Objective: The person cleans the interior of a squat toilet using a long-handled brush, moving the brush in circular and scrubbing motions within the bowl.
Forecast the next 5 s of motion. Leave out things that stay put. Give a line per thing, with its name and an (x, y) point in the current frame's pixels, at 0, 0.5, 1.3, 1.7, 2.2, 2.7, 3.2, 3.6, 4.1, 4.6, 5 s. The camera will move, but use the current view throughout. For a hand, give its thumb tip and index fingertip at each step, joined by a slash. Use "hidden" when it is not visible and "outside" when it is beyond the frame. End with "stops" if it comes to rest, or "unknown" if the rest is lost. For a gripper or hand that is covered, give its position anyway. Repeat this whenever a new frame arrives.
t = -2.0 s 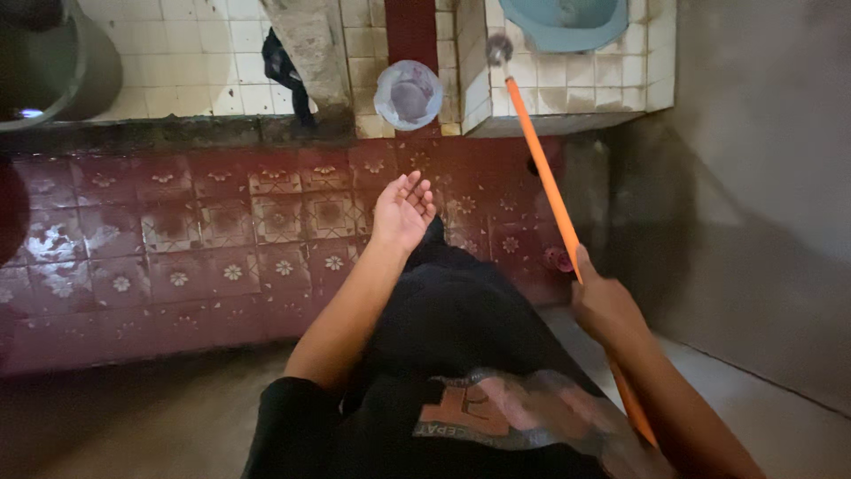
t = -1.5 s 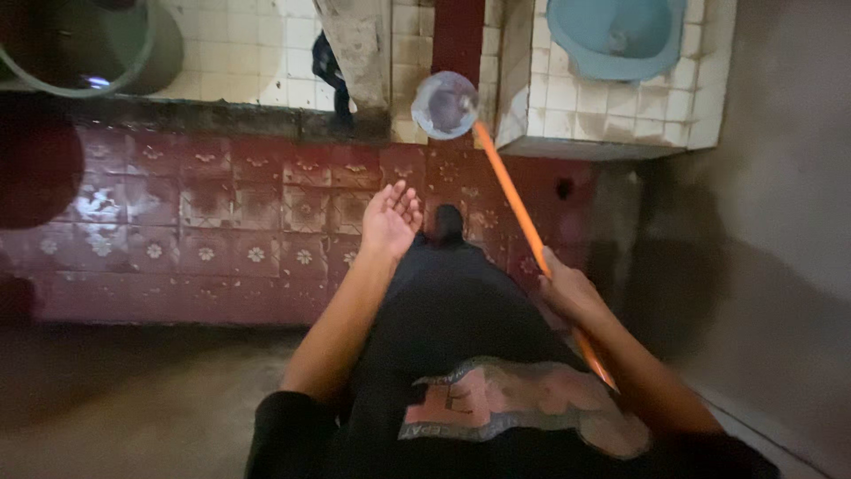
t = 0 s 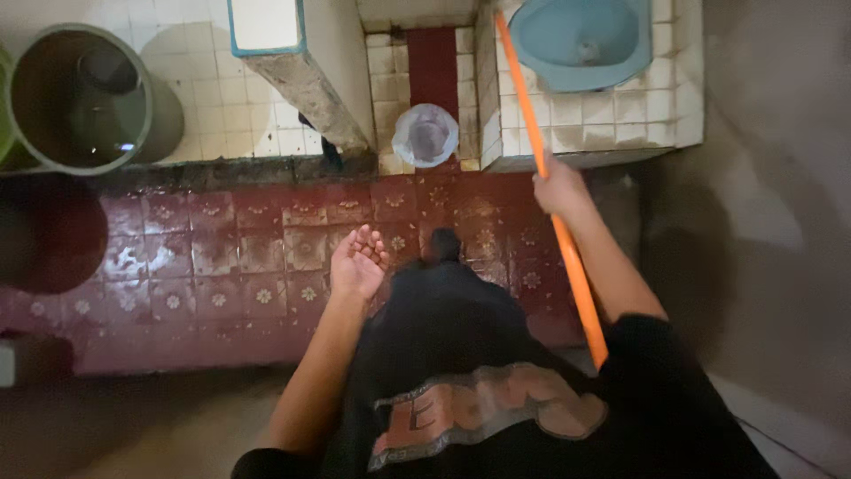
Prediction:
long orange-handled toilet brush: (549, 184) (538, 192) (526, 232) (535, 257) (539, 281) (549, 322) (597, 319) (608, 292) (604, 265) (582, 295) (561, 304)
left hand: (353, 233)/(364, 231) (366, 226)/(378, 224) (362, 221)/(376, 220) (369, 208)/(384, 205) (379, 197)/(395, 193) (389, 212)/(405, 209) (377, 211)/(393, 209) (396, 212)/(409, 210) (398, 212)/(409, 210) (409, 203)/(422, 203) (420, 201)/(433, 202)
right hand: (535, 179)/(548, 150) (531, 212)/(546, 181) (521, 256)/(536, 223) (532, 274)/(547, 242) (537, 307)/(549, 273) (548, 354)/(558, 314) (594, 340)/(606, 302) (597, 313)/(621, 281) (595, 264)/(622, 237) (559, 338)/(587, 314) (545, 358)/(573, 327)

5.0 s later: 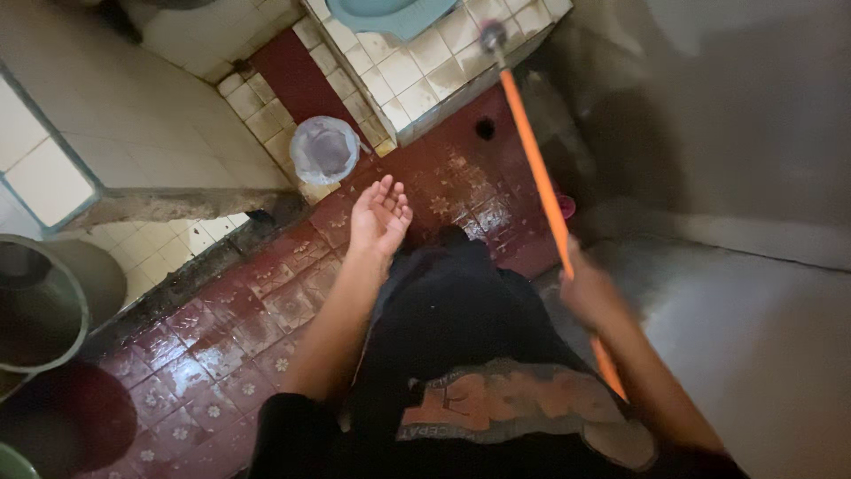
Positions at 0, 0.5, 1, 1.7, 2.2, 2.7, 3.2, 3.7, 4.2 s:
long orange-handled toilet brush: (553, 213) (529, 223) (536, 211) (523, 206) (514, 197) (544, 131) (541, 67) (558, 75) (493, 110)
left hand: (376, 184)/(389, 180) (362, 174)/(377, 170) (336, 154)/(363, 147) (347, 144)/(369, 138) (352, 139)/(372, 135) (351, 144)/(368, 136) (352, 142)/(368, 131) (348, 144)/(362, 133) (362, 158)/(374, 147)
right hand: (563, 269)/(575, 228) (544, 278)/(552, 240) (540, 272)/(551, 235) (522, 261)/(538, 226) (514, 229)/(527, 194) (540, 122)/(545, 81) (532, 58)/(534, 16) (552, 102)/(565, 58) (496, 129)/(498, 90)

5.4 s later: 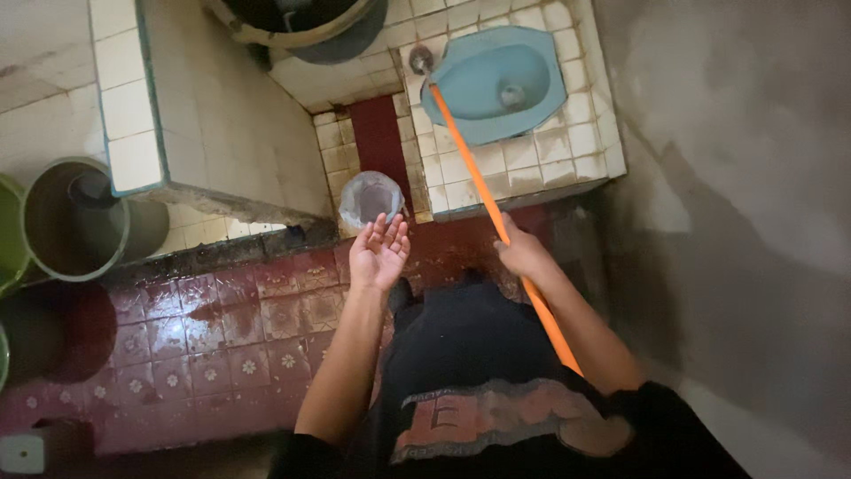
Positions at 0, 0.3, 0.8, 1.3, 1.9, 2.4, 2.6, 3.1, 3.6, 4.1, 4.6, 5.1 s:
long orange-handled toilet brush: (496, 216) (533, 200) (560, 192) (542, 193) (542, 248) (499, 303) (476, 319) (493, 315) (445, 313) (468, 284) (465, 268) (469, 268)
left hand: (369, 225)/(381, 217) (367, 223)/(380, 215) (376, 216)/(389, 209) (379, 214)/(392, 208) (389, 218)/(403, 213) (368, 248)/(382, 245) (360, 252)/(375, 249) (347, 256)/(362, 252) (295, 297)/(306, 289) (268, 328)/(288, 309) (272, 338)/(289, 315) (296, 310)/(310, 292)
right hand: (499, 243)/(510, 211) (526, 220)/(536, 195) (551, 212)/(569, 183) (533, 215)/(544, 187) (532, 279)/(553, 253) (489, 366)/(513, 331) (472, 387)/(493, 348) (490, 386)/(510, 349) (476, 395)/(482, 347) (453, 287)/(452, 264) (449, 278)/(451, 270) (466, 283)/(468, 275)

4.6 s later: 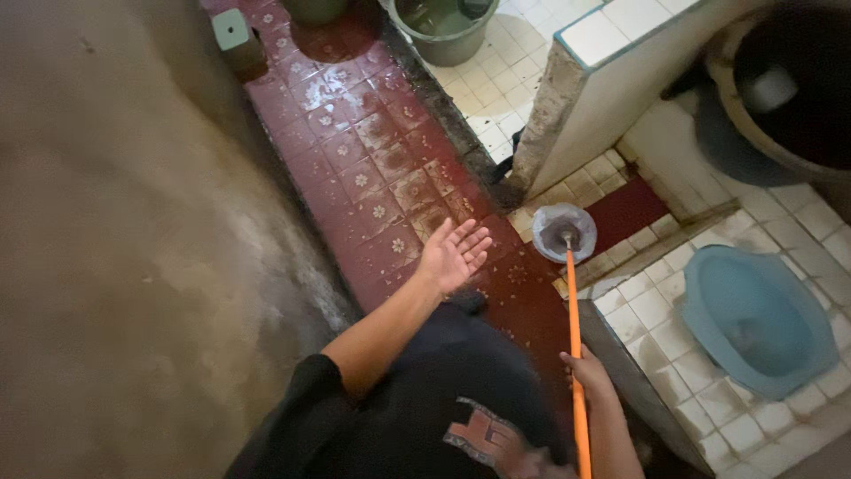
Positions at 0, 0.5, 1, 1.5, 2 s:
left hand: (448, 220)/(473, 224) (481, 227)/(501, 232) (480, 230)/(499, 236) (493, 224)/(513, 229) (499, 214)/(520, 220)
right hand: (558, 347)/(563, 345) (561, 366)/(567, 364) (554, 365)/(557, 364) (569, 353)/(565, 350) (564, 363)/(573, 353)

